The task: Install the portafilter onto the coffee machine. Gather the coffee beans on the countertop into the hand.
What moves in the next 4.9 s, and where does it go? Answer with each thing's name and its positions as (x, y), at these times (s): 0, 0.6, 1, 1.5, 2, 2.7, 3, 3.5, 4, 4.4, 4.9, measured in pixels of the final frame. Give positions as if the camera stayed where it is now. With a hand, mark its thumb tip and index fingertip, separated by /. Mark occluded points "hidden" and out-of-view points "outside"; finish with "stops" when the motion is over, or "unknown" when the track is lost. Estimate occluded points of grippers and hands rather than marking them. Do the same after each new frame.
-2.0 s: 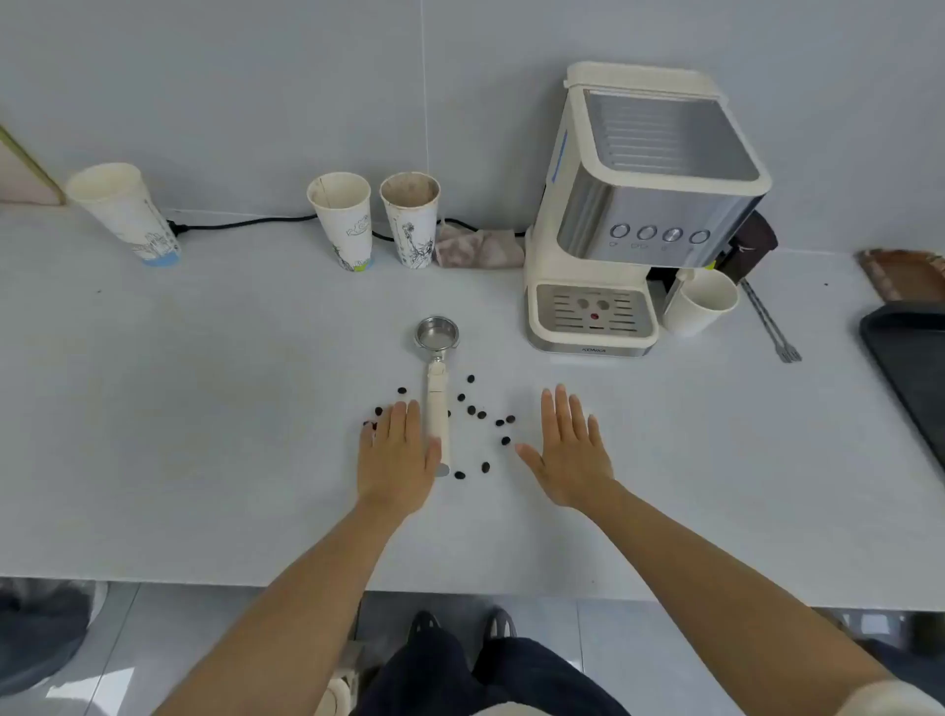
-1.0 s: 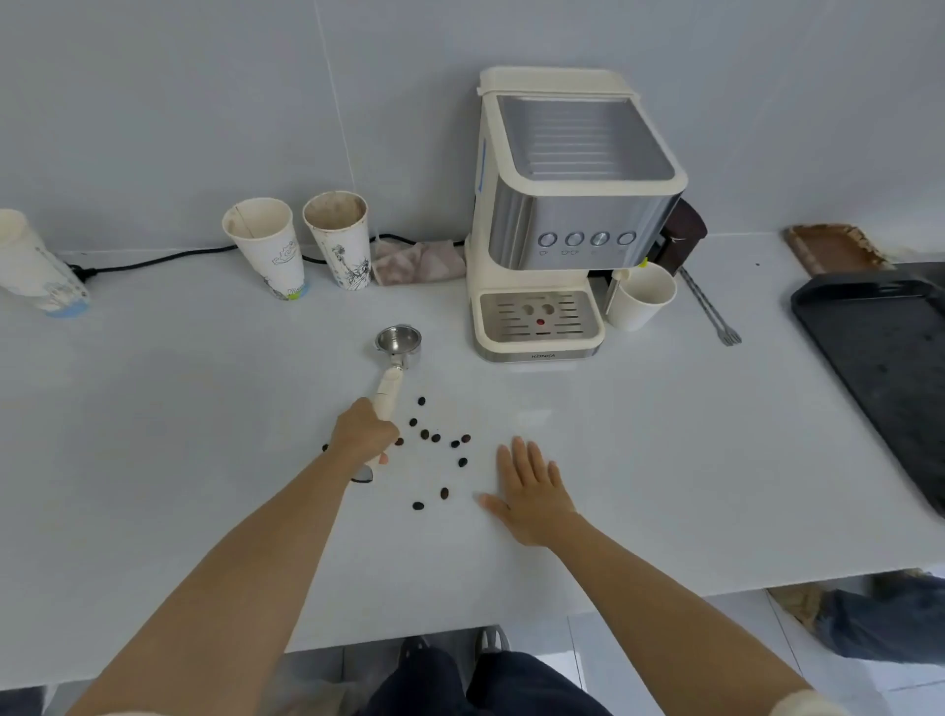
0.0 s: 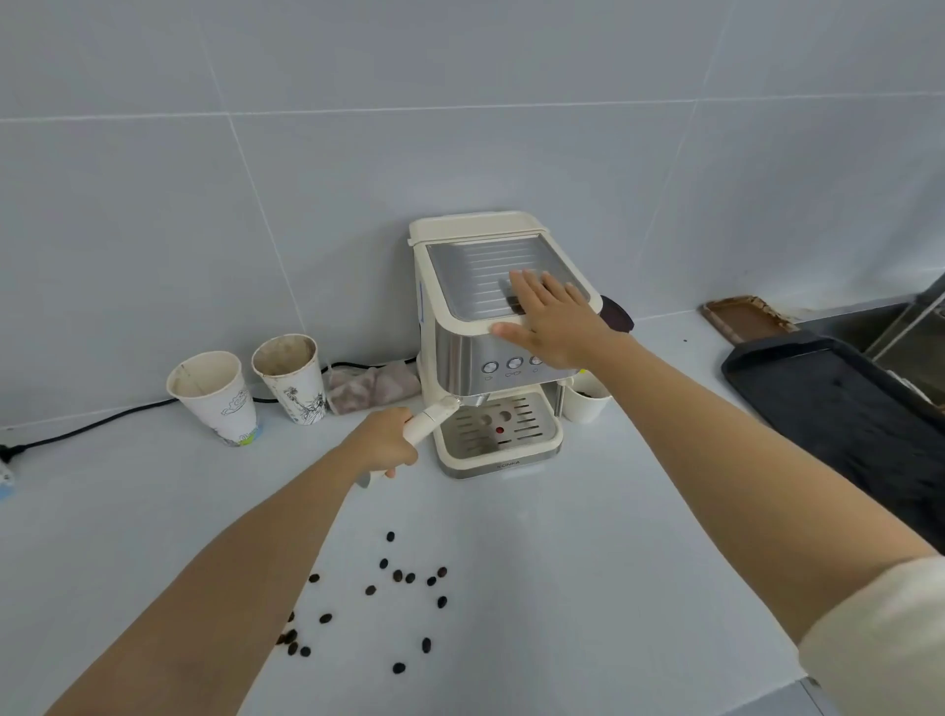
portafilter with cream handle: (430, 419) (447, 406) (452, 408) (466, 412) (497, 413) (512, 410) (514, 440) stops
dark coffee beans: (371, 602) (371, 602) (371, 602) (371, 602) (371, 602) (371, 602) (371, 602) (371, 602) (371, 602) (371, 602) (336, 619)
left hand: (409, 459)/(411, 441) (433, 432)/(441, 415) (443, 433)/(449, 412) (455, 442)/(450, 414) (502, 451)/(491, 429) (525, 443)/(486, 415) (473, 420)/(422, 386) (264, 421)/(194, 354) (286, 602)/(227, 546) (289, 699)/(224, 655) (324, 663)/(259, 625)
right hand: (495, 323)/(512, 271) (493, 330)/(507, 288) (492, 338)/(506, 285) (491, 335)/(507, 282) (489, 334)/(507, 284) (490, 334)/(506, 275) (489, 333)/(519, 264) (332, 367)/(363, 280) (342, 560)/(377, 468) (385, 663)/(429, 566) (394, 648)/(444, 568)

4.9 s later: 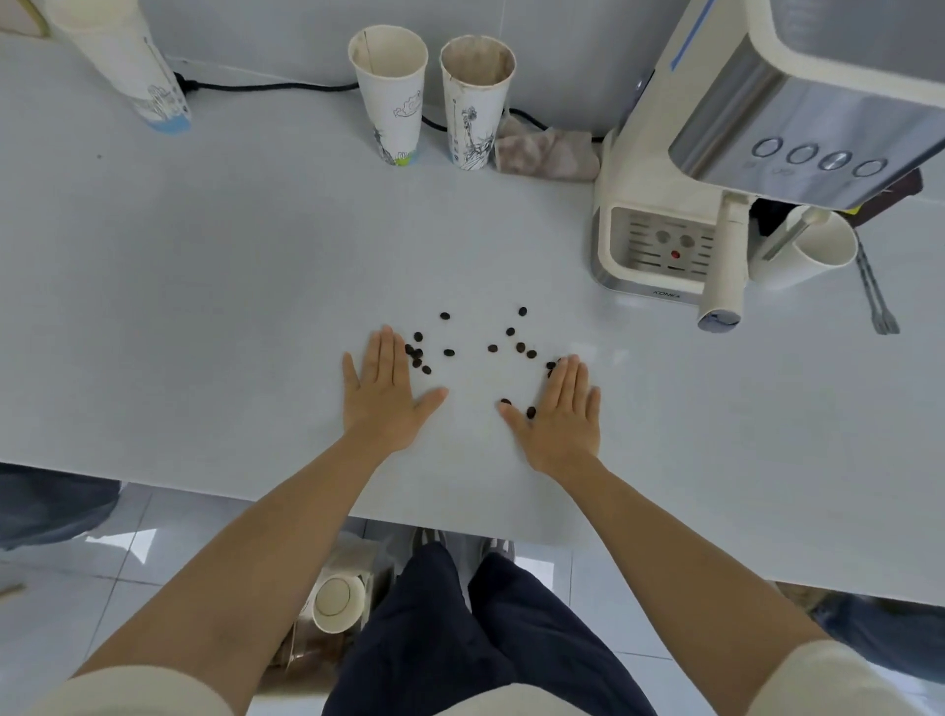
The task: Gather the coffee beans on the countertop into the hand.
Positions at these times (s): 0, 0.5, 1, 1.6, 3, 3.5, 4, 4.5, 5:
dark coffee beans: (472, 353) (483, 331) (483, 333) (484, 347) hidden (521, 356) (457, 377) (429, 408) (419, 419)
left hand: (442, 385)/(393, 332) (474, 339)/(445, 284) (495, 353)/(472, 292) (489, 370)/(444, 304) (403, 349)/(460, 367) (430, 343)/(485, 340) (466, 328)/(505, 334) (422, 373)/(465, 369) (414, 384)/(456, 379)
right hand: (503, 401)/(566, 359) (493, 340)/(535, 294) (479, 334)/(498, 293) (478, 350)/(501, 299) (481, 355)/(495, 364) (426, 325)/(451, 367) (432, 352)/(457, 383) (514, 362)/(528, 337) (517, 316)/(523, 340)

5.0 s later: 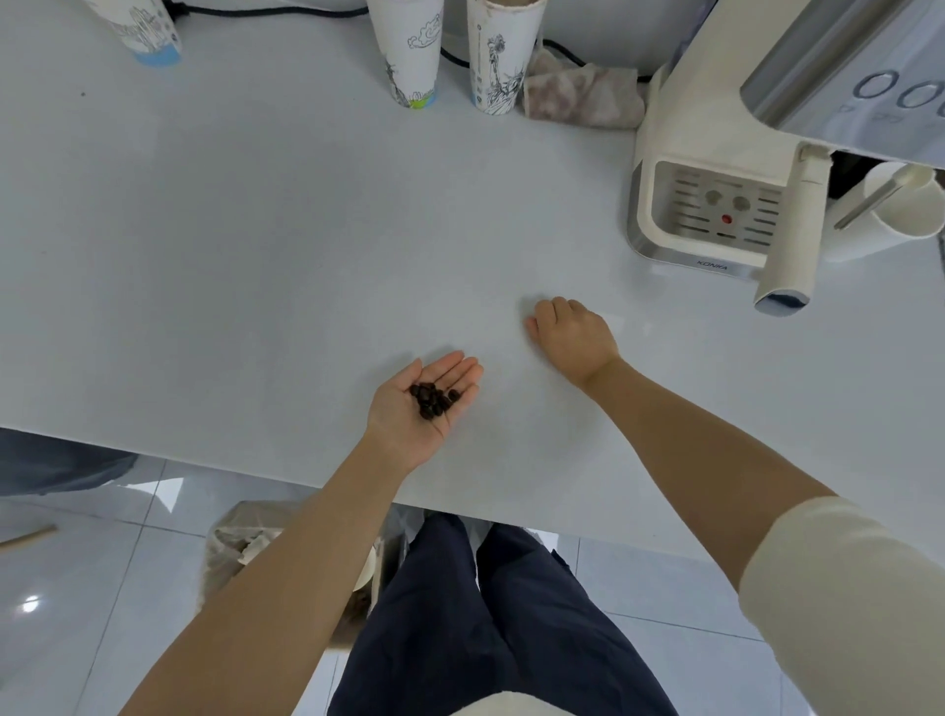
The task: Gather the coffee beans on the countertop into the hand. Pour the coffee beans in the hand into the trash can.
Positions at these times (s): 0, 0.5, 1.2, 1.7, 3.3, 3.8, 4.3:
dark coffee beans: (431, 400) (451, 393) (462, 392) (467, 386) (216, 510) (274, 634) (343, 588)
left hand: (426, 359)/(473, 357) (447, 355)/(491, 357) (459, 353)/(503, 360) (465, 348)/(508, 355) (184, 481)/(209, 438) (244, 618)/(237, 605) (334, 586)/(326, 578)
right hand: (543, 287)/(547, 313) (550, 333)/(555, 336) (536, 303)/(553, 339) (558, 343)/(549, 345) (183, 455)/(137, 450) (232, 611)/(235, 645) (323, 585)/(327, 606)

